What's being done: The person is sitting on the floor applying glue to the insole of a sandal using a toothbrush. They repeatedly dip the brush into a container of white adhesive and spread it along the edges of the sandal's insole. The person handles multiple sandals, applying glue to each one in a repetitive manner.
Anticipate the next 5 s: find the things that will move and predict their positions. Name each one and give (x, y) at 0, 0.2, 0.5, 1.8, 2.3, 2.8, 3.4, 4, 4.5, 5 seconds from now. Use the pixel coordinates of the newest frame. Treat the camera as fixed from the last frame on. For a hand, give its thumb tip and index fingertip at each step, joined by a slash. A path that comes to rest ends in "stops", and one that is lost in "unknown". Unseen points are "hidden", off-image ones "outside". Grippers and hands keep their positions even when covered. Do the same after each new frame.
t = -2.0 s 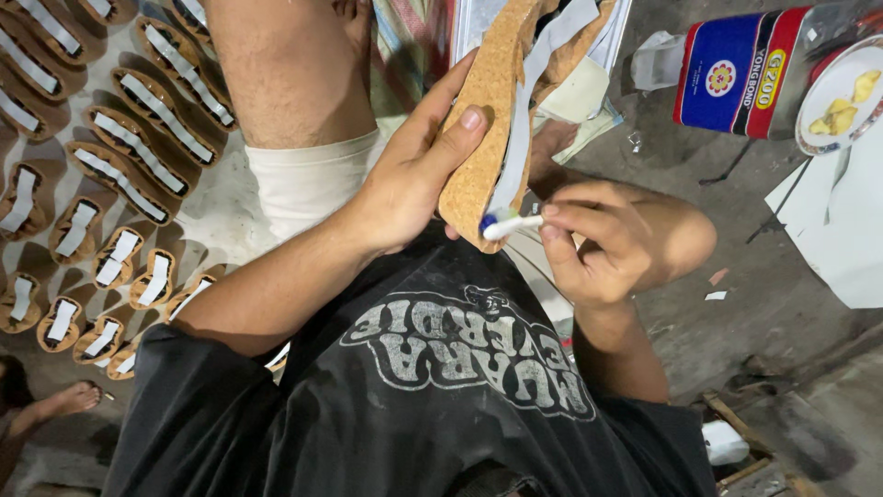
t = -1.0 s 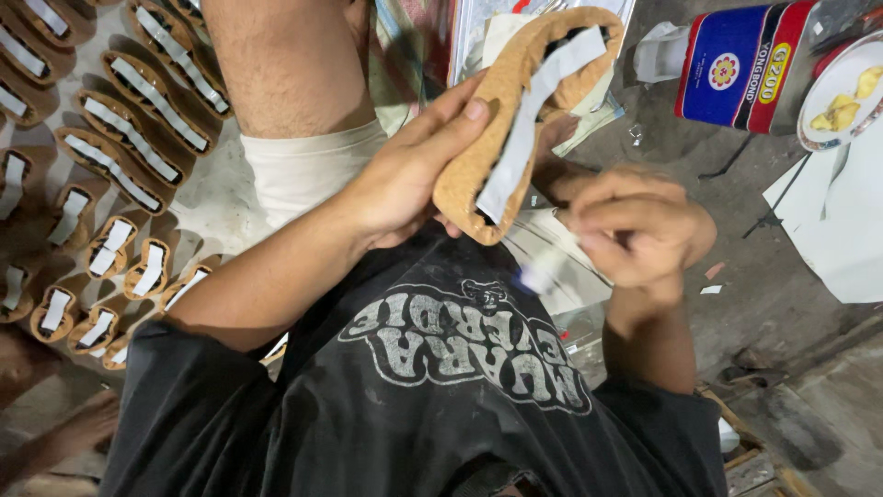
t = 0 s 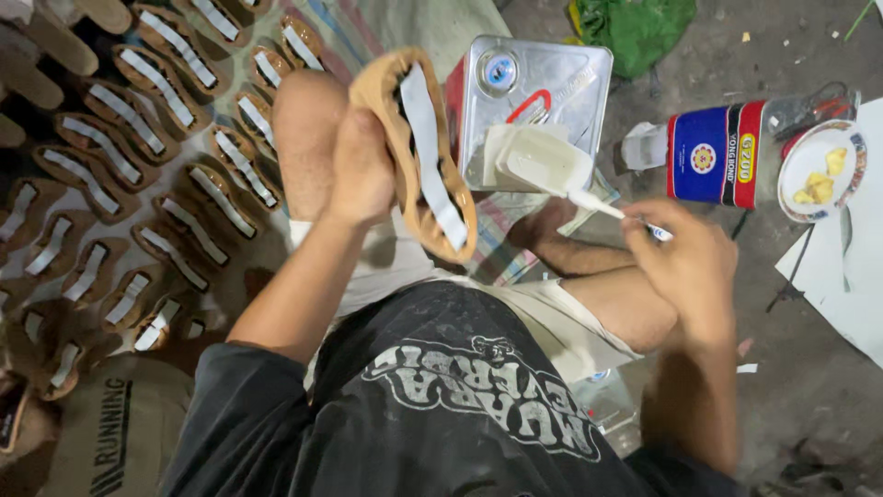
cork wedge sandal sole with white strip: (418, 152) (460, 189) (472, 202) (489, 232) (482, 234) (442, 198) (456, 214) (489, 246) (493, 232) (494, 210)
white toothbrush with blue bristles: (621, 214) (582, 218) (541, 215) (568, 194) (580, 153) (589, 164) (628, 226) (572, 188) (552, 229) (522, 266)
left hand: (362, 117)/(400, 74) (418, 180)/(440, 117) (445, 225)/(459, 146) (463, 173)/(497, 145) (438, 153)/(513, 119) (428, 164)/(469, 181) (439, 168)/(471, 160) (469, 192)/(482, 152) (463, 185)/(474, 142) (458, 178)/(462, 128)
right hand: (619, 222)/(624, 208) (589, 227)/(597, 213) (548, 221)/(556, 207) (569, 196)/(585, 183) (581, 177)/(595, 168) (587, 175)/(585, 161) (612, 227)/(609, 214) (575, 198)/(581, 186) (553, 232)/(559, 222) (528, 262)/(531, 254)

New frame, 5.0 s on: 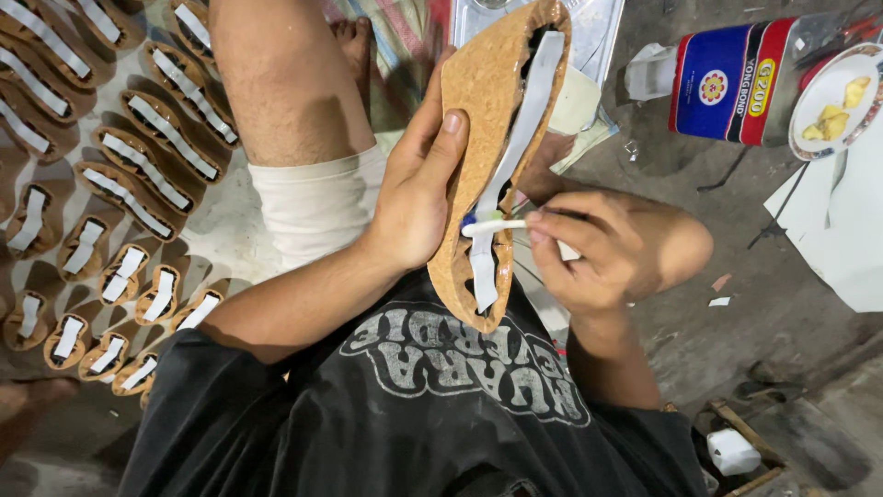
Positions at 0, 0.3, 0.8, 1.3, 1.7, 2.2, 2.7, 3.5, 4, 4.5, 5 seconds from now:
cork wedge sandal sole with white strip: (497, 159) (499, 153) (500, 210) (442, 104) (459, 82) (514, 106) (519, 112) (460, 94) (466, 41) (533, 78) (533, 90)
white toothbrush with blue bristles: (528, 224) (527, 230) (601, 145) (602, 104) (640, 175) (535, 198) (529, 202) (614, 112) (632, 164) (521, 203) (527, 208)
left hand: (456, 120)/(458, 56) (456, 118)/(455, 51) (475, 148)/(492, 110) (406, 115)/(458, 120) (411, 95)/(428, 55) (460, 146)/(459, 70) (463, 152)/(462, 77) (404, 98)/(452, 92) (387, 61)/(445, 38) (446, 113)/(485, 61) (445, 113)/(492, 73)
right hand: (533, 218)/(540, 210) (536, 227)/(538, 218) (616, 148)/(625, 134) (582, 108)/(580, 95) (628, 179)/(626, 166) (533, 201)/(538, 189) (532, 212)/(537, 200) (604, 126)/(606, 109) (610, 164)/(611, 152) (525, 204)/(528, 191) (530, 208)/(537, 198)

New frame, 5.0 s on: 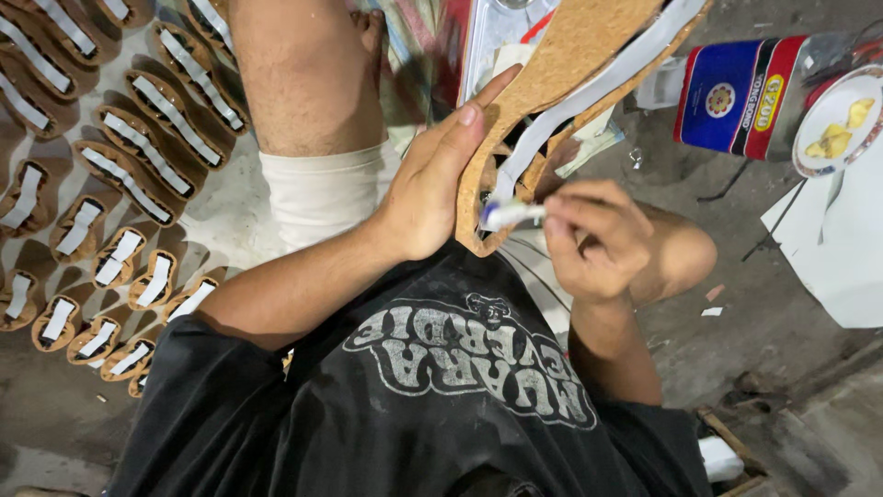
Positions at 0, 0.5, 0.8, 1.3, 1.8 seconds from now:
cork wedge sandal sole with white strip: (559, 94) (555, 107) (537, 109) (548, 97) (528, 120)
white toothbrush with blue bristles: (542, 211) (537, 221) (558, 231) (573, 165) (857, 85)
left hand: (472, 112)/(517, 75) (470, 104)/(523, 72) (452, 102)/(505, 60) (444, 95)/(501, 57) (433, 110)/(510, 137)
right hand: (546, 211)/(554, 201) (545, 225)/(551, 213) (558, 222)/(565, 210) (585, 174)/(596, 167) (771, 85)/(812, 35)

